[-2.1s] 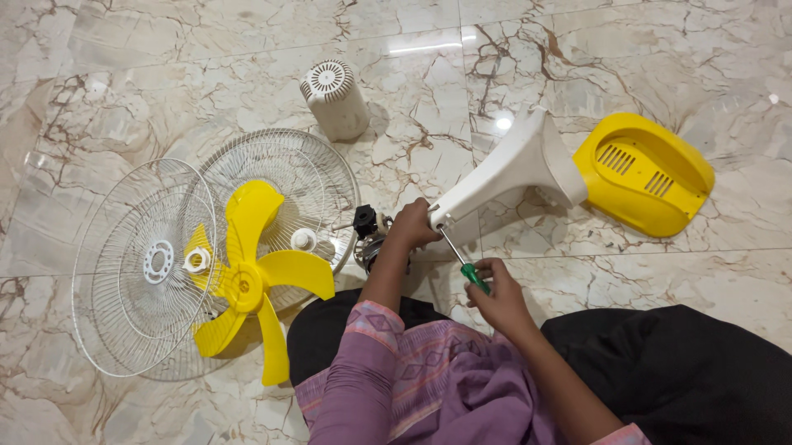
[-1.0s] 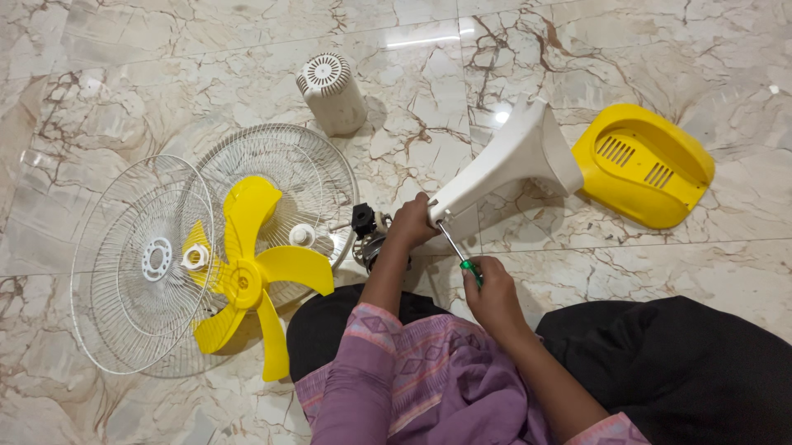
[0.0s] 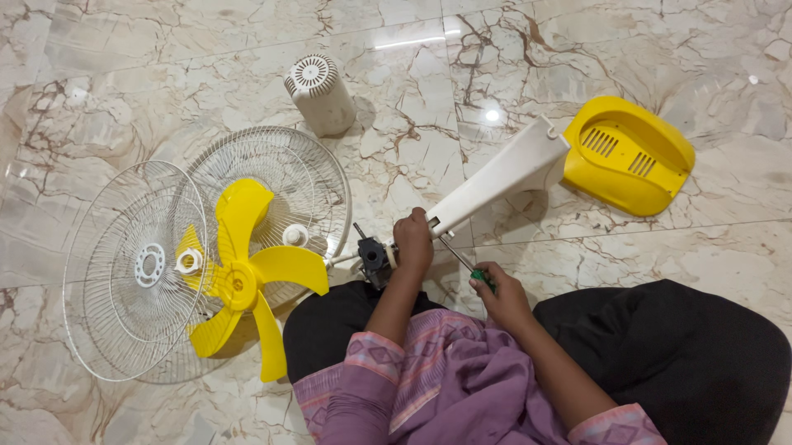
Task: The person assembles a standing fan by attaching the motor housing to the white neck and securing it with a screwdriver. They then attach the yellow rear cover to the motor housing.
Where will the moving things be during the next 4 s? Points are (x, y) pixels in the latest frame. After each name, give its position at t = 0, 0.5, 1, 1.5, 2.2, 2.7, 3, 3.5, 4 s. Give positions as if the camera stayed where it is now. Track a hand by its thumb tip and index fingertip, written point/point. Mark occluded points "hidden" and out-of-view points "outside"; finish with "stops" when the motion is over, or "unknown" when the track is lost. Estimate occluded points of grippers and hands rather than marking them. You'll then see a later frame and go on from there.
green-handled screwdriver: (475, 272) (460, 269) (445, 255) (447, 256) (441, 251) (456, 256) (453, 258) stops
white fan neck with motor: (499, 177) (514, 198) (510, 187) (511, 185) (514, 185) (501, 175) stops
left hand: (422, 228)/(423, 219) (429, 246)/(427, 216) (428, 240)/(423, 215) (429, 239)/(425, 215) (434, 239)/(426, 215) (430, 233)/(420, 209) stops
right hand: (472, 283)/(477, 272) (457, 291)/(467, 262) (447, 271)/(453, 259) (458, 262)/(457, 254) (443, 265)/(450, 259) (477, 263)/(465, 267) (456, 279)/(468, 262) (455, 263)/(462, 267) (458, 266)/(455, 266)

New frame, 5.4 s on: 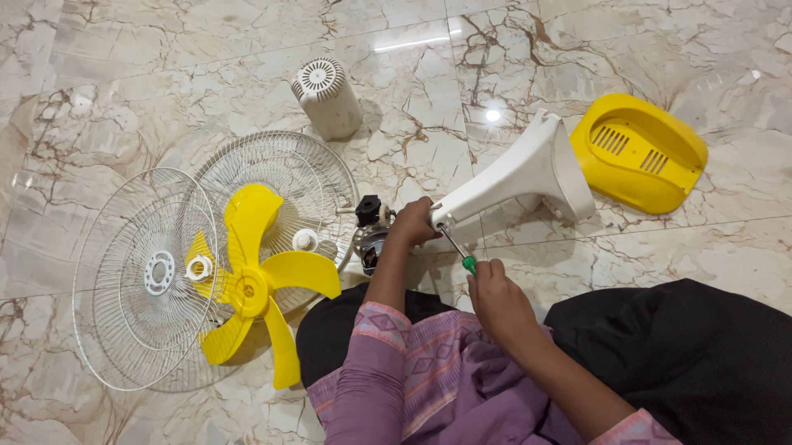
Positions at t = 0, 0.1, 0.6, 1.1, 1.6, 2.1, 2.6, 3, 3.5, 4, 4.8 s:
right hand: (468, 281)/(481, 275) (466, 278)/(478, 274) (471, 268)/(460, 278) (474, 275)/(482, 274) (468, 277)/(479, 268) (465, 274)/(461, 280) (462, 281)/(468, 269) (466, 273)/(474, 260) (474, 264)/(469, 270) (468, 273)/(468, 270) (463, 266)/(456, 278)

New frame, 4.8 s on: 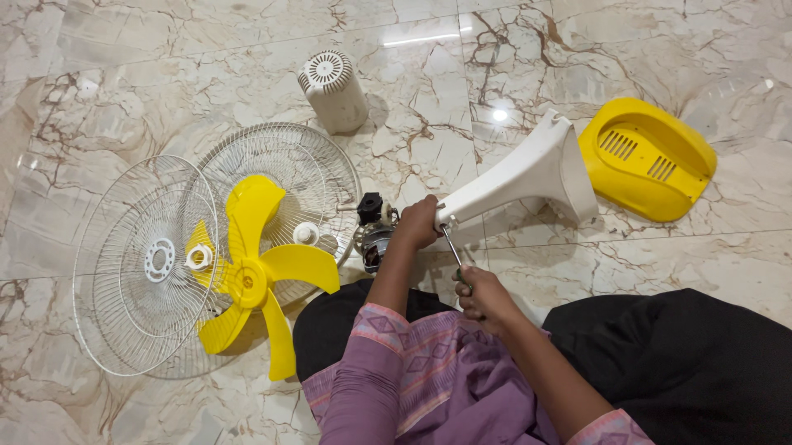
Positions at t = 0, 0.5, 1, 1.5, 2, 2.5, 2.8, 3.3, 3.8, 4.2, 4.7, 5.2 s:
green-handled screwdriver: (462, 267) (457, 274) (474, 271) (463, 253) (463, 253) (459, 251) (467, 263) (459, 268) (516, 304) (554, 284) stops
white fan neck with motor: (519, 177) (519, 179) (517, 175) (515, 176) (517, 175) (515, 173) (515, 175) (512, 177) (528, 211) (536, 209) (532, 207) (539, 210)
left hand: (441, 235)/(432, 209) (443, 238)/(433, 212) (442, 236)/(431, 212) (441, 238)/(430, 214) (441, 238)/(432, 213) (440, 237)/(430, 211) (440, 235)/(431, 209) (437, 237)/(428, 211) (435, 244)/(442, 222) (449, 243)/(447, 221) (476, 271)/(462, 267) (422, 234)/(430, 231)
right hand: (464, 270)/(456, 281) (465, 270)/(447, 277) (476, 290)/(481, 265) (475, 280)/(472, 254) (478, 284)/(472, 254) (472, 282)/(470, 257) (466, 267)/(468, 256) (463, 269)/(462, 270) (519, 311)/(511, 292) (522, 259)/(530, 245) (541, 203)/(529, 203) (570, 210)/(546, 198)

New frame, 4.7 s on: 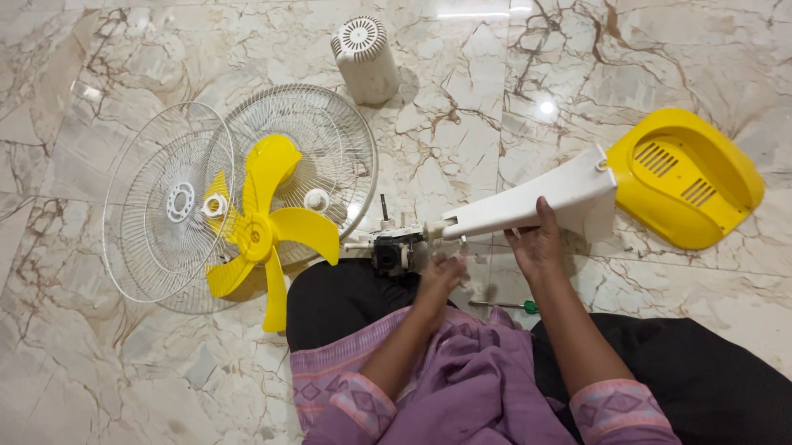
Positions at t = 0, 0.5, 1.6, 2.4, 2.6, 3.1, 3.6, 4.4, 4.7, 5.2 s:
white fan neck with motor: (535, 204) (540, 208) (578, 216) (575, 204) (579, 207) (589, 243) (585, 262) (586, 239) stops
left hand: (461, 262)/(451, 254) (415, 215)/(427, 212) (467, 232)/(474, 233) (481, 241)/(482, 249) (477, 238)/(479, 242) (467, 228)/(477, 232) (466, 226)/(477, 231) (485, 265)/(478, 227) (472, 247)/(471, 220) (470, 241)/(474, 218)
right hand: (542, 202)/(534, 198) (566, 215)/(551, 196) (632, 243)/(590, 193) (637, 219)/(566, 198) (639, 229)/(572, 198) (635, 276)/(608, 220) (617, 299)/(618, 258) (533, 232)/(558, 235) (516, 247)/(520, 250) (509, 250)/(490, 254)

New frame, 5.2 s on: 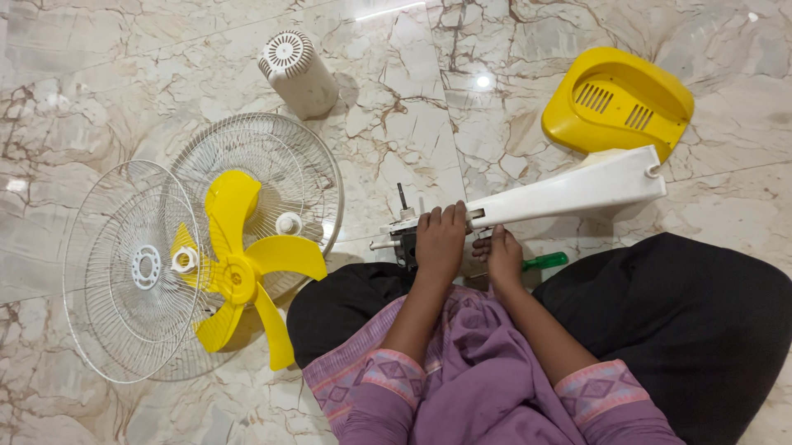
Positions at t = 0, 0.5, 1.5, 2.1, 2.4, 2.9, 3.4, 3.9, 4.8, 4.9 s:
white fan neck with motor: (567, 193) (568, 192) (550, 192) (569, 193) (562, 195) (526, 175) (519, 124) (508, 142) (480, 157) (478, 156)
yellow vented base cover: (618, 108) (618, 108) (618, 108) (618, 108) (618, 108) (618, 108) (618, 108) (618, 108) (634, 100) (635, 101)
left hand: (462, 226)/(459, 202) (461, 225)/(458, 202) (461, 227)/(454, 202) (501, 248)/(480, 222) (458, 233)/(457, 238) (438, 157)/(431, 162) (471, 161)/(419, 153) (572, 187)/(524, 146) (524, 217)/(492, 167) (527, 217)/(490, 167)
right hand: (499, 224)/(482, 234) (499, 224)/(483, 239) (471, 231)/(486, 243) (630, 211)/(673, 180) (636, 205)/(654, 196) (601, 196)/(617, 190) (570, 127)/(579, 131) (603, 178)/(600, 166) (623, 153)/(635, 123) (622, 156)/(635, 124)

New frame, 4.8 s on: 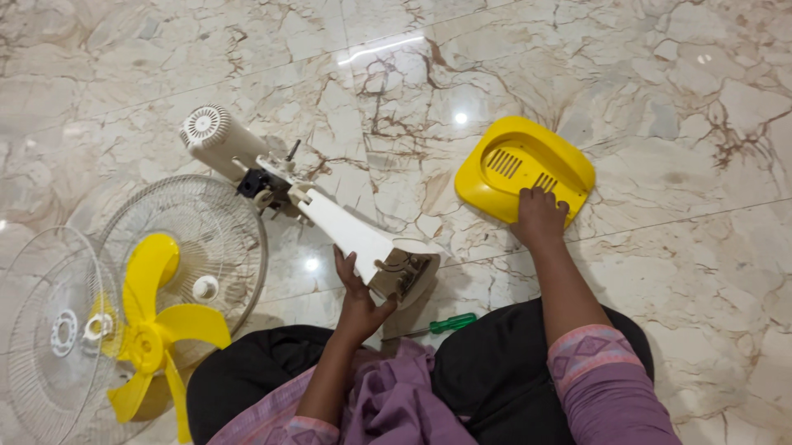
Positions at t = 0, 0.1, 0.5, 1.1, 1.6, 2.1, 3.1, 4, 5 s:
yellow vented base cover: (525, 174) (525, 175) (516, 175) (476, 272) (415, 284) (418, 280) (408, 281) (421, 289) (465, 288)
left hand: (395, 295)/(349, 250) (397, 295)/(349, 250) (400, 298)/(348, 253) (447, 355)/(402, 325) (387, 333)/(381, 311) (383, 339)/(379, 323) (350, 307)/(362, 295) (345, 305)/(358, 293) (418, 343)/(400, 297)
right hand: (517, 225)/(526, 197) (516, 228)/(525, 197) (489, 203)/(524, 176) (523, 219)/(510, 220) (439, 290)/(455, 242) (426, 282)/(441, 229) (412, 282)/(430, 225) (442, 304)/(443, 247) (421, 370)/(412, 353)

